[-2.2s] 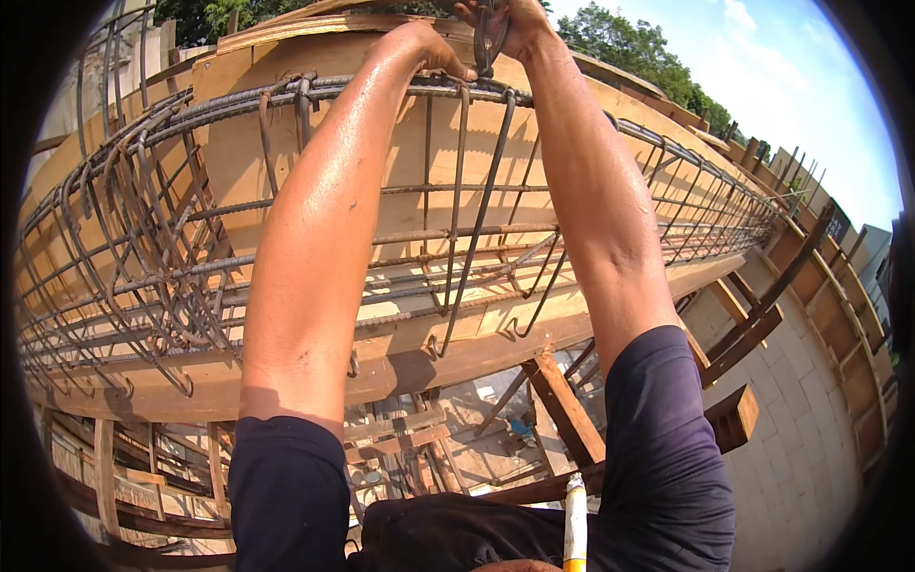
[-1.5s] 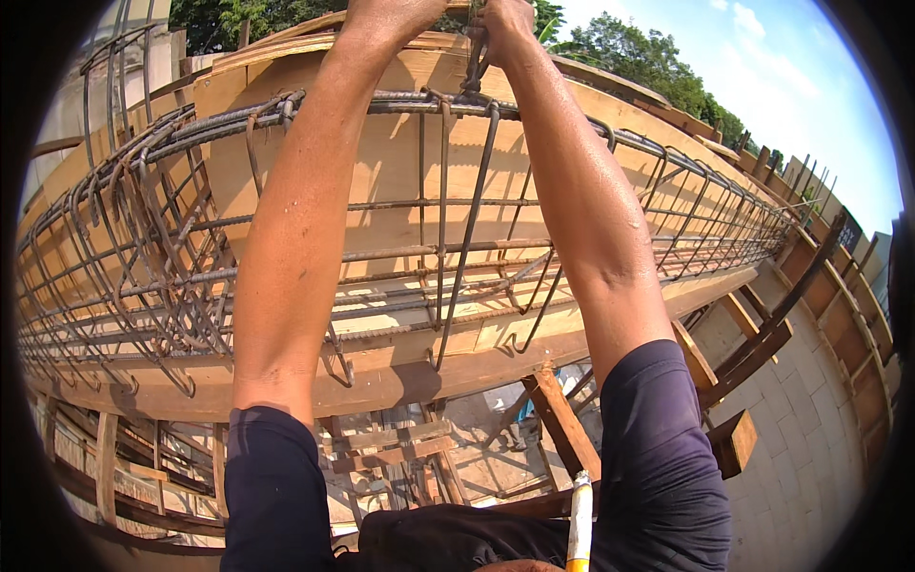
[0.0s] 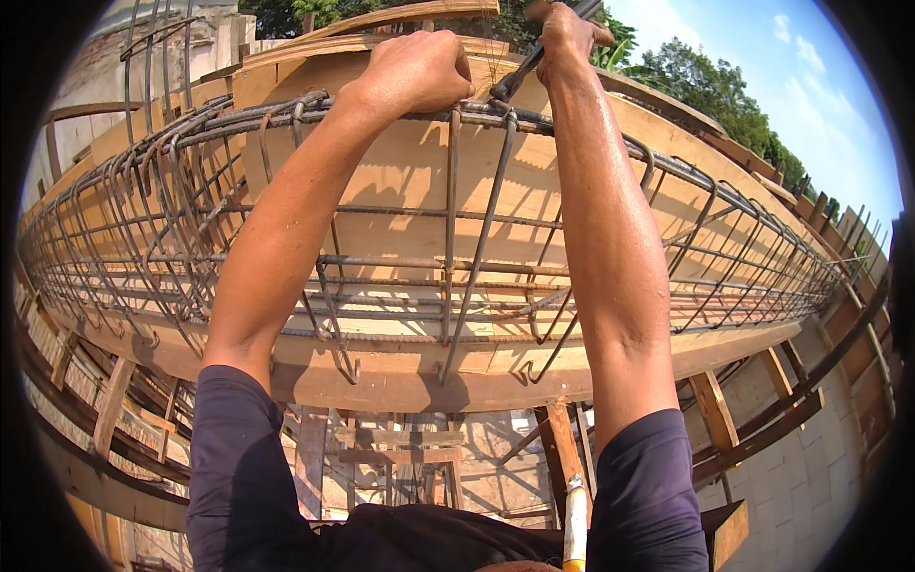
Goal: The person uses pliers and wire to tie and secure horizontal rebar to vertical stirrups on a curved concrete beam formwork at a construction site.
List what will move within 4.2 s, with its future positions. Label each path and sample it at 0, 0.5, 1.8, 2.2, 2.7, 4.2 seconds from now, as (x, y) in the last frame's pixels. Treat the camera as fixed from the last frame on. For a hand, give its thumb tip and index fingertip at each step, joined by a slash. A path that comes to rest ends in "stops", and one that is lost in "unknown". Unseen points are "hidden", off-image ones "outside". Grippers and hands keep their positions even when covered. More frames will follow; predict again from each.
metal pliers with dark handles: (532, 60) (534, 55) (501, 66) (501, 56) stops
left hand: (464, 88)/(457, 79) (479, 97)/(481, 89) outside outside outside outside
right hand: (561, 8)/(570, 20) outside/(591, 10) outside outside outside outside

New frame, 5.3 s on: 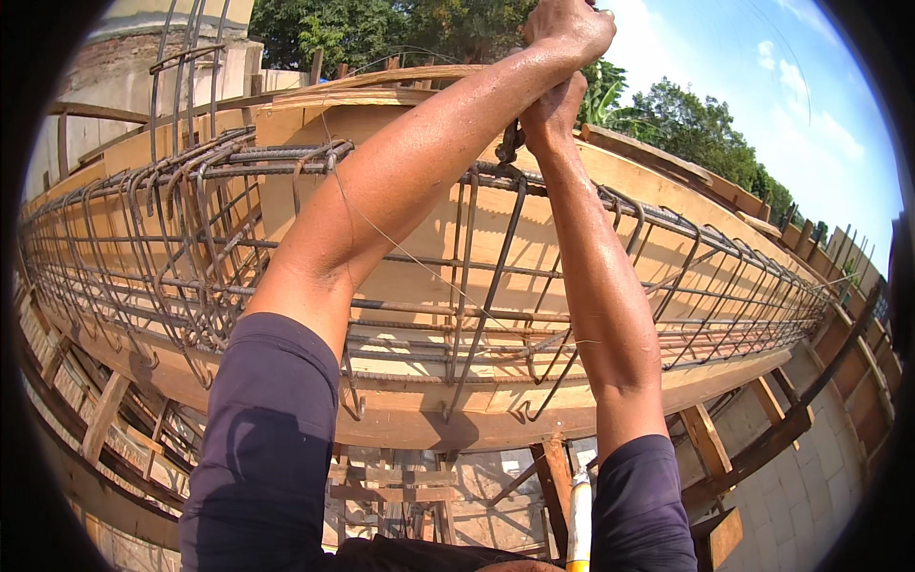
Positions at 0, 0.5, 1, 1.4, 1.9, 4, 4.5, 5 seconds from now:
metal pliers with dark handles: (512, 134) (534, 111) (527, 116) (539, 120) (513, 126) (818, 108) (732, 472) (721, 483)
thin tie wire: (407, 255) (403, 199) (445, 201) (427, 204) hidden (776, 190) (703, 162) hidden
left hand: (619, 13)/outside (602, 24)/(607, 17) (600, 15)/(602, 17) (631, 35)/(607, 15) (617, 13)/(607, 16) (511, 85)/(489, 28) (633, 555)/(682, 407) (602, 537)/(629, 453)
right hand: (512, 57)/(522, 54) (521, 70)/(524, 73) (514, 66)/(529, 71) (531, 66)/(538, 69) (525, 70)/(542, 75) (825, 107)/(822, 94) (794, 469)/(797, 401) (781, 491)/(796, 442)

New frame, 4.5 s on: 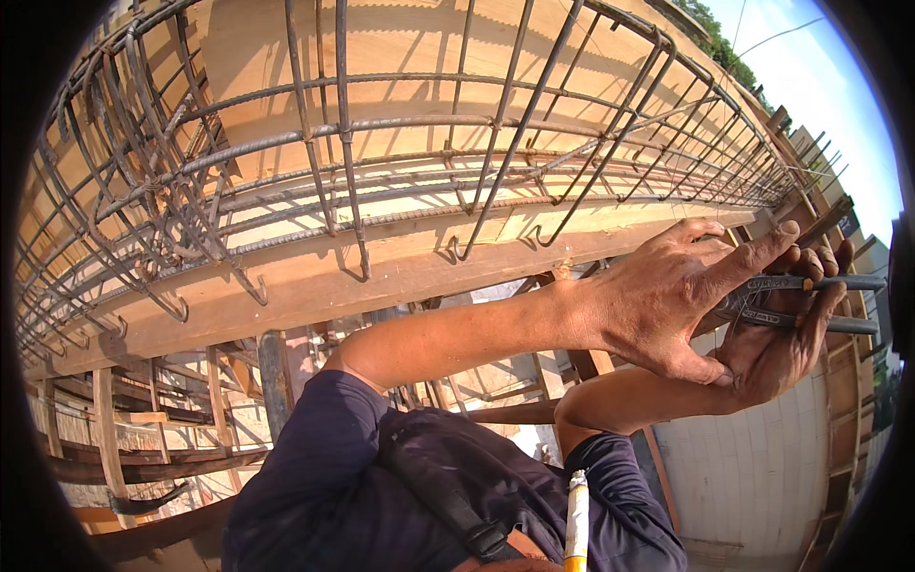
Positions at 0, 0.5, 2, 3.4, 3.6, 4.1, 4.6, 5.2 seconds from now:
metal pliers with dark handles: (779, 302) (771, 314) (603, 253) (595, 241) stops
thin tie wire: (779, 34) hidden (508, 284) (465, 319) (450, 327) (458, 322) (429, 305) (433, 286)
left hand: (725, 375)/(797, 226) (689, 360)/(692, 274) (449, 289)/(436, 320) (397, 302)/(392, 322) (386, 311)/(376, 301) (446, 324)/(446, 329) (420, 298)/(424, 308) (428, 283)/(432, 290)
right hand: (844, 305)/(842, 251) (822, 326)/(827, 288) (628, 234)/(621, 238) (554, 320)/(554, 336) (502, 336)/(510, 352) (472, 311)/(469, 307) (478, 250)/(483, 244) (473, 254)/(478, 245)

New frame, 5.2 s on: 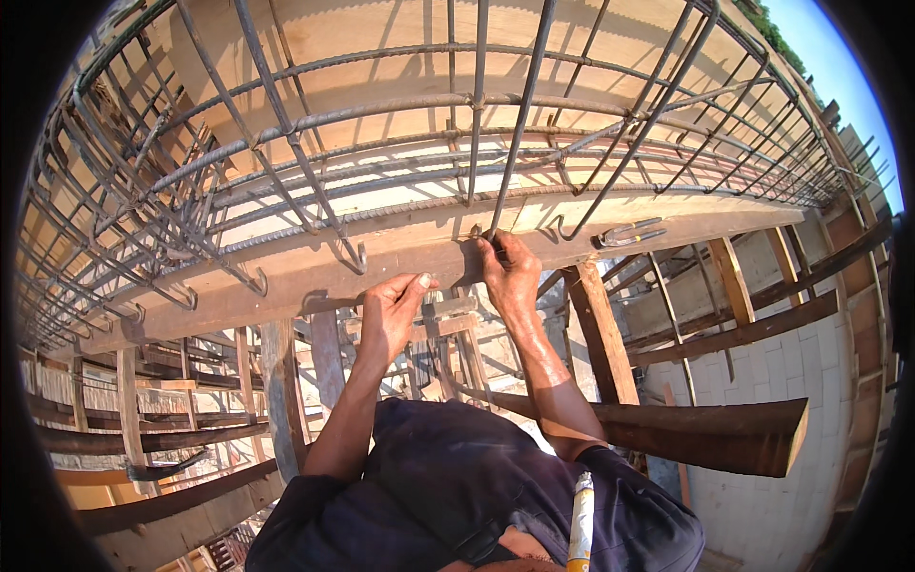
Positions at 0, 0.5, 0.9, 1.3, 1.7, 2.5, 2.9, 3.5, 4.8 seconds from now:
thin tie wire: (433, 280) (397, 267) (309, 280) (287, 274) (276, 274) (428, 264) (480, 219) (478, 198) (495, 207)
left hand: (427, 278)/(434, 284) (389, 274)/(396, 272) (297, 293)/(307, 283) (276, 292)/(288, 280) (268, 291)/(280, 280) (412, 270)/(421, 264) (462, 223)/(475, 219) (478, 201)/(487, 203) (491, 215)/(490, 203)
right hand: (484, 245)/(491, 234) (434, 255)/(534, 199) (354, 242)/(468, 169) (343, 239)/(460, 166) (341, 235)/(458, 157) (501, 228)/(511, 219) (527, 210)/(531, 205) (495, 206)/(499, 190) (510, 203)/(518, 205)

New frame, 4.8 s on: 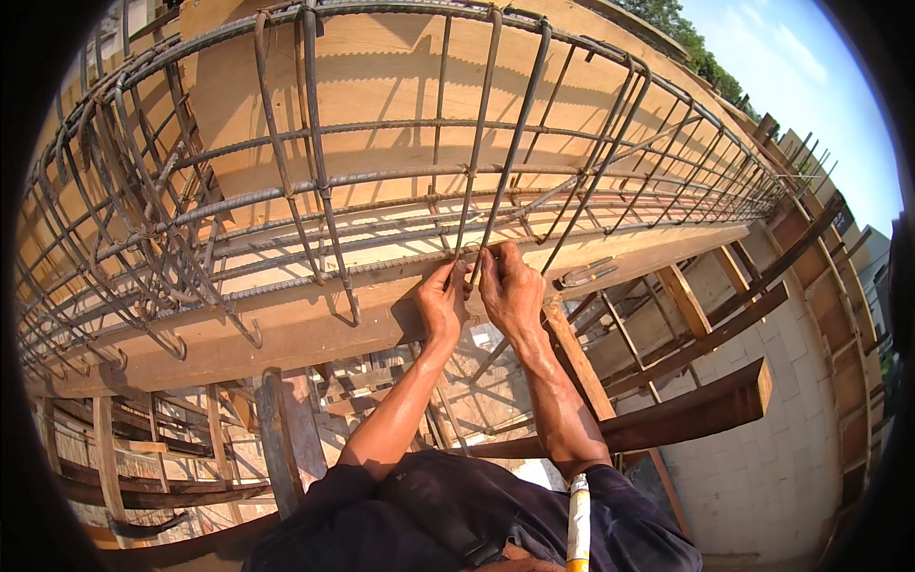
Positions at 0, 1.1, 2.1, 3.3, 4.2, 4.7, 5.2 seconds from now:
thin tie wire: (470, 262) (479, 271) (485, 273) (485, 272) (480, 277) (483, 265) (472, 261)
right hand: (486, 256)/(492, 257) (492, 274)/(495, 272) (492, 281)/(488, 294) (494, 282)/(490, 298) (483, 265)/(476, 263) (490, 272)/(492, 251) (490, 262)/(490, 254)

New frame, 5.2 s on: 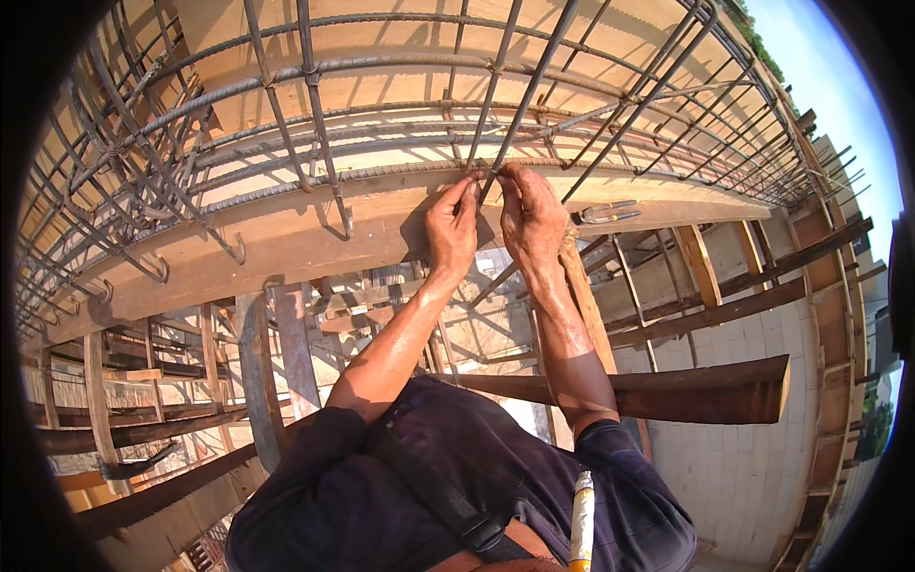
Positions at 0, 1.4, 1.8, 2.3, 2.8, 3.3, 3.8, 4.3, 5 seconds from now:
thin tie wire: (488, 176) (501, 174) (500, 176) (500, 176) (501, 169) (499, 167) (501, 166) (515, 165) (493, 187)
left hand: (478, 187)/(475, 176) (499, 182)/(484, 172) (500, 182)/(485, 172) (500, 185)/(485, 175) (500, 188)/(485, 177) (500, 186)/(487, 175) (486, 192)/(473, 172) stops
right hand: (508, 180)/(509, 170) (507, 170)/(512, 173) (509, 176)/(512, 169) (518, 178)/(519, 165) (514, 156)/(519, 152) (512, 167)/(514, 160) (514, 153)/(515, 144) (526, 154)/(532, 152) (519, 174)/(518, 186)

